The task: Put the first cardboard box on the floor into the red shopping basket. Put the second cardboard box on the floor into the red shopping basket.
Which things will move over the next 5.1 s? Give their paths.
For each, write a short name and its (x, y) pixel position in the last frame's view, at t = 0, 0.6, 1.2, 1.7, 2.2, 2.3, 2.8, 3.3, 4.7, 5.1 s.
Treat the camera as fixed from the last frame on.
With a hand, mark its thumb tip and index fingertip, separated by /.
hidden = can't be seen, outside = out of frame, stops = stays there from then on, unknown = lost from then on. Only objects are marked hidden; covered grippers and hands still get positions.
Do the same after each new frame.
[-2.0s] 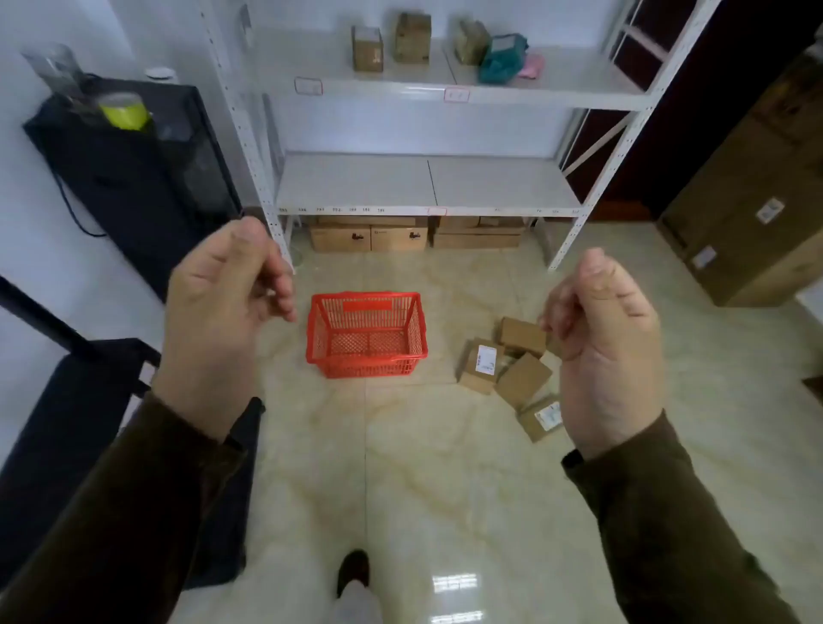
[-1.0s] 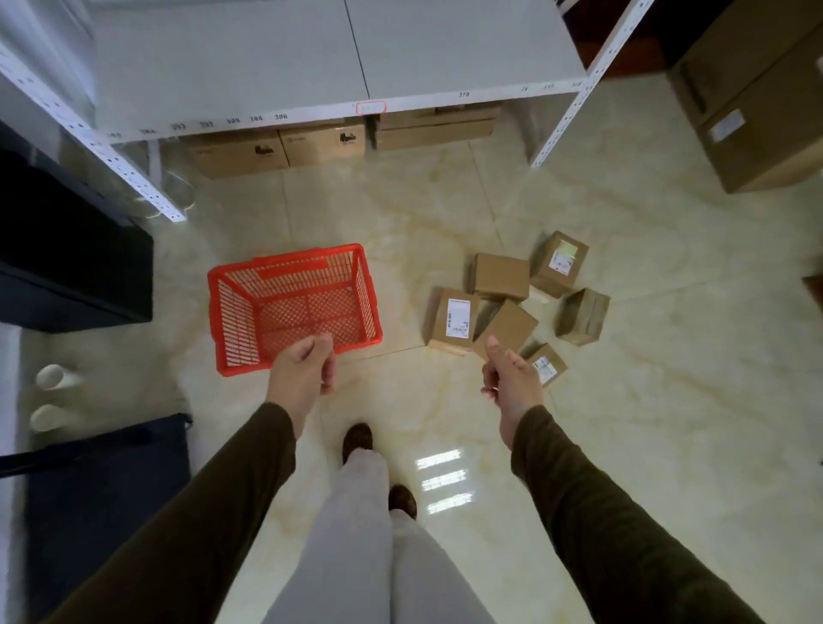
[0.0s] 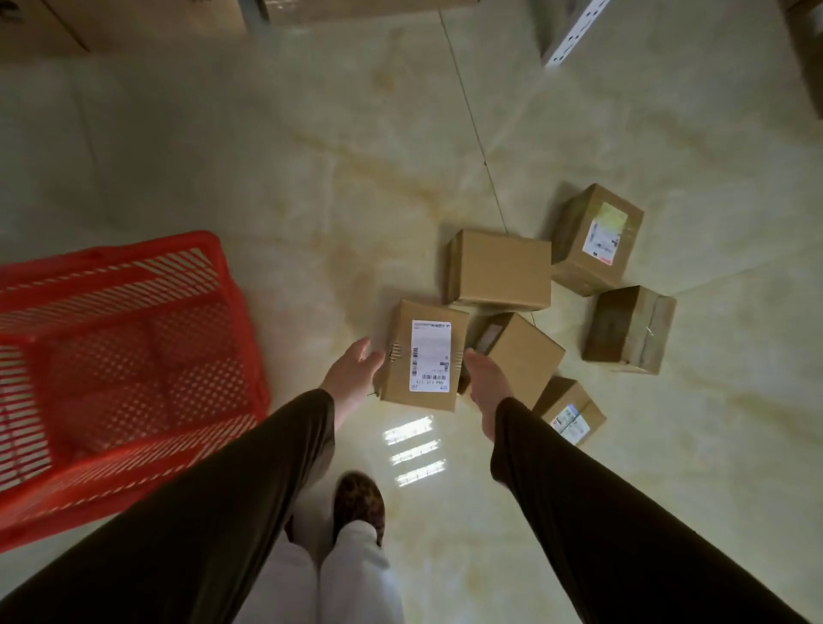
cardboard box with white shipping label: (426, 355) (427, 353) (370, 358) (140, 448) outside outside (18, 411) (47, 395) (57, 386) (54, 387)
left hand: (381, 345)/(368, 334) (405, 344)/(406, 339) (304, 395)/(302, 354) outside outside outside outside outside outside outside
right hand: (468, 361)/(458, 366) (450, 361)/(442, 361) (411, 375)/(408, 359) (96, 507)/(212, 361) outside outside outside/(49, 420) (8, 407)/(61, 381) (64, 421)/(97, 381) (54, 444)/(108, 396)

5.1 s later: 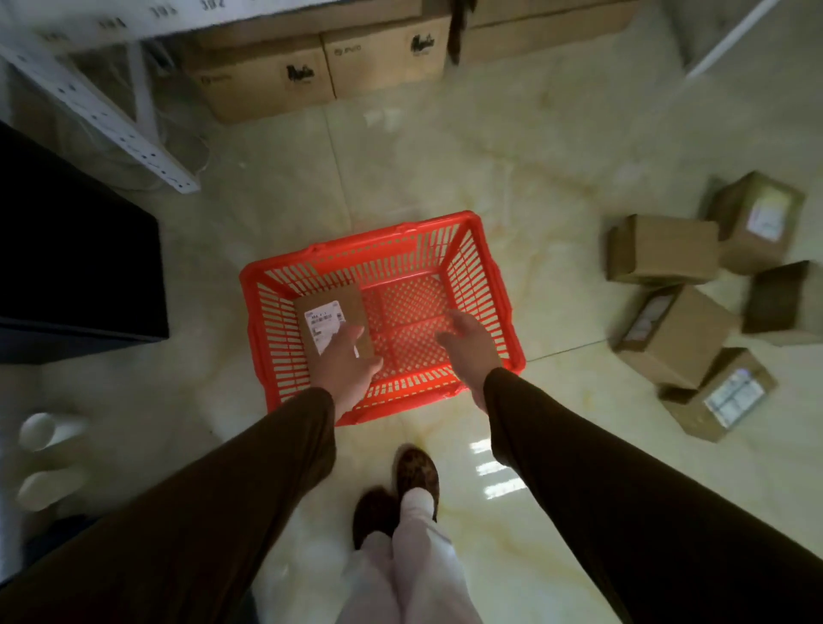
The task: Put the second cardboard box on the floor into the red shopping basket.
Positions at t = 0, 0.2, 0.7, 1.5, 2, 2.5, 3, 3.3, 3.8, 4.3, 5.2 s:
plain cardboard box with side label: (675, 336) (675, 336) (675, 336) (675, 336) (680, 338) (715, 315) (628, 299) (520, 329) (441, 323) (405, 315) (410, 313)
left hand: (380, 354)/(361, 322) (446, 356)/(432, 327) (642, 376)/(624, 354) (722, 341)/(687, 324) (680, 332)/(655, 322) (715, 328)/(703, 311) (618, 330)/(598, 311) (501, 367)/(478, 348) (425, 351)/(412, 324) (360, 316)/(350, 301) (382, 300)/(367, 277)
right hand: (437, 333)/(447, 311) (509, 344)/(513, 332) (732, 380)/(723, 372) (793, 358)/(775, 348) (726, 350)/(712, 349) (783, 327)/(771, 308) (703, 308)/(689, 278) (586, 330)/(574, 300) (477, 323)/(492, 273) (437, 311)/(459, 285) (438, 319)/(459, 322)

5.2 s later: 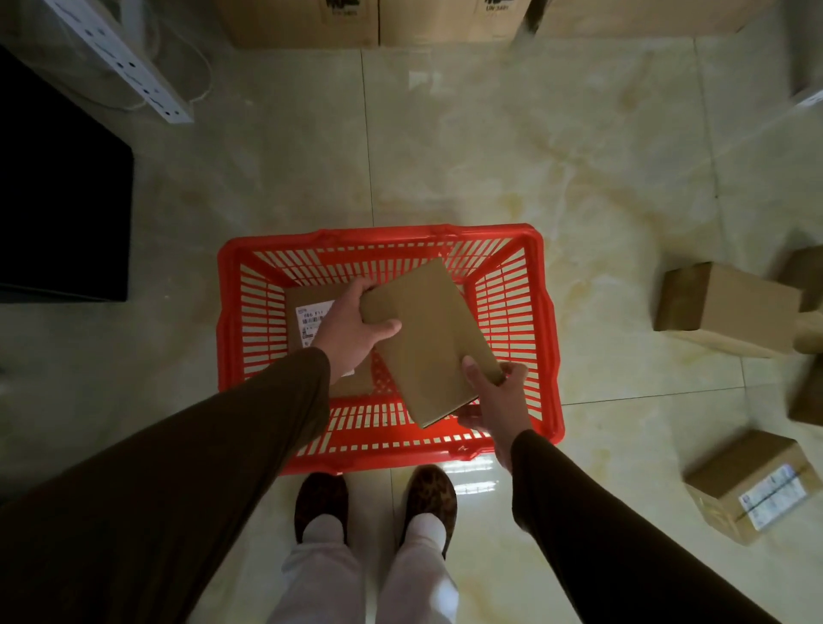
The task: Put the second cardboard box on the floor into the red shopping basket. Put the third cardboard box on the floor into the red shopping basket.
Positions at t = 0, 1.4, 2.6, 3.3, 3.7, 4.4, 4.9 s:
plain cardboard box with side label: (431, 341) (399, 330) stops
slim taped cardboard box with label: (756, 485) (756, 485) (756, 485) (756, 485) (765, 492) outside (787, 445)
left hand: (400, 322)/(385, 286) (437, 346)/(417, 283) outside outside (816, 487)/(773, 447) outside (800, 507)/(774, 449)
right hand: (466, 358)/(488, 363) (511, 351)/(508, 338) outside outside outside/(815, 506) outside outside

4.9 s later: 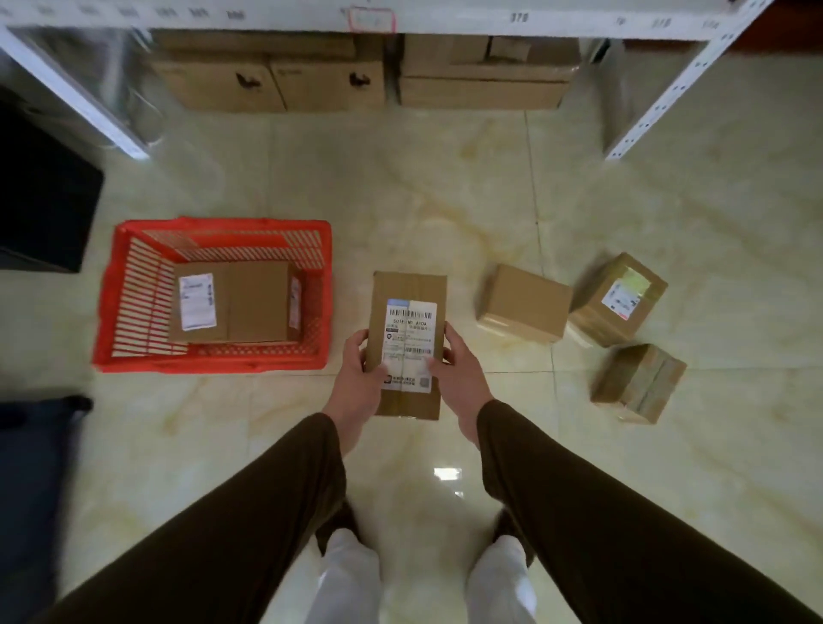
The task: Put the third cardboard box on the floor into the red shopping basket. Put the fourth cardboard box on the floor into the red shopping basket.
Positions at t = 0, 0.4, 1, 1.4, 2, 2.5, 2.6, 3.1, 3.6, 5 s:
slim taped cardboard box with label: (406, 345) (290, 323) (226, 302) (253, 286) (287, 294) (294, 293) stops
left hand: (380, 370)/(372, 336) (267, 343)/(263, 320) (203, 319)/(194, 299) (250, 297)/(233, 287) (282, 316)/(279, 299) (289, 313)/(287, 287) (291, 313)/(291, 289) (282, 297)/(283, 282) (307, 282)/(316, 270) (526, 316)/(515, 310)
right hand: (428, 361)/(432, 323) (301, 329)/(306, 301) (232, 306)/(236, 292) (264, 293)/(282, 277) (296, 301)/(303, 299) (285, 310)/(307, 290) (291, 314)/(311, 294) (291, 295)/(296, 276) (372, 301)/(394, 288) (607, 307)/(607, 301)

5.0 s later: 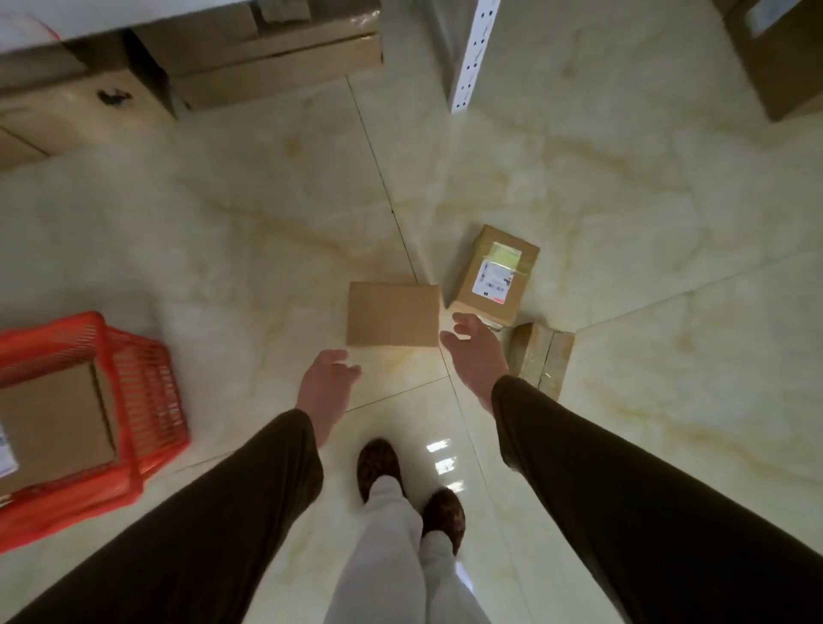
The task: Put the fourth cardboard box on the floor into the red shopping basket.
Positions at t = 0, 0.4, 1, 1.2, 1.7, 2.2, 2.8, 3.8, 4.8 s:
plain brown cardboard box: (393, 314) (393, 314) (383, 312) (349, 296) (155, 340) outside outside outside (19, 443)
left hand: (355, 368)/(349, 358) (364, 345)/(337, 335) (355, 338)/(339, 332) (311, 331)/(291, 321) (74, 404)/(34, 390) outside outside outside outside
right hand: (444, 332)/(451, 316) (430, 300)/(436, 282) (421, 290)/(421, 274) (392, 274)/(392, 254) (187, 316)/(197, 293) outside/(25, 406) outside outside outside/(25, 444)

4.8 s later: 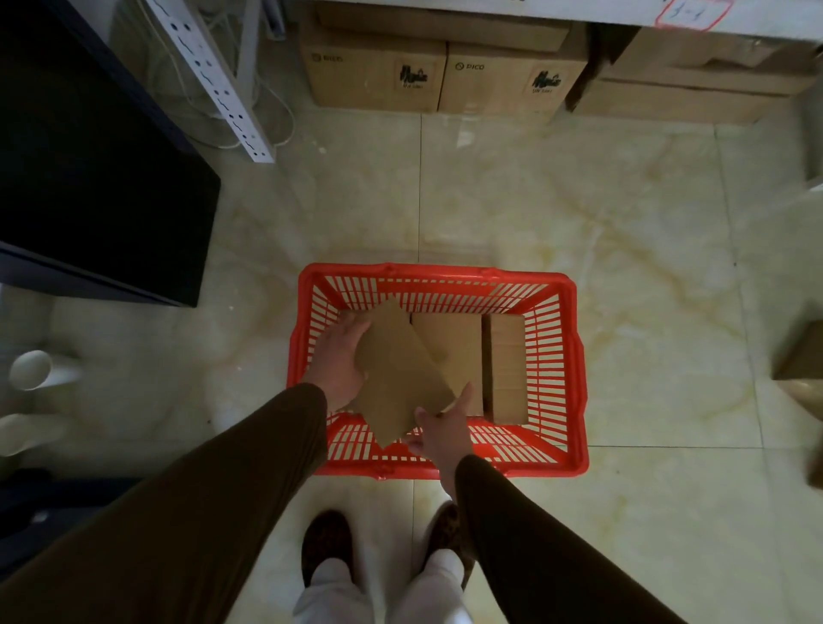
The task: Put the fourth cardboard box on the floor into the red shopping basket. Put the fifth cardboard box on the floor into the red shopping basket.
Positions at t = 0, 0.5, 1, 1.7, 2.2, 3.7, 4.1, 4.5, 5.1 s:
plain brown cardboard box: (396, 371) (373, 362) (370, 356) (366, 349) (366, 349) (366, 349) hidden hidden hidden
cardboard box with yellow and white label: (802, 369) (802, 369) (802, 369) (802, 369) (802, 369) (802, 369) (802, 369) (798, 366) (822, 347)
right hand: (413, 413)/(459, 380) (394, 412)/(409, 405) (384, 411)/(394, 402) (416, 390)/(435, 377) (650, 382)/(645, 368) outside outside outside outside

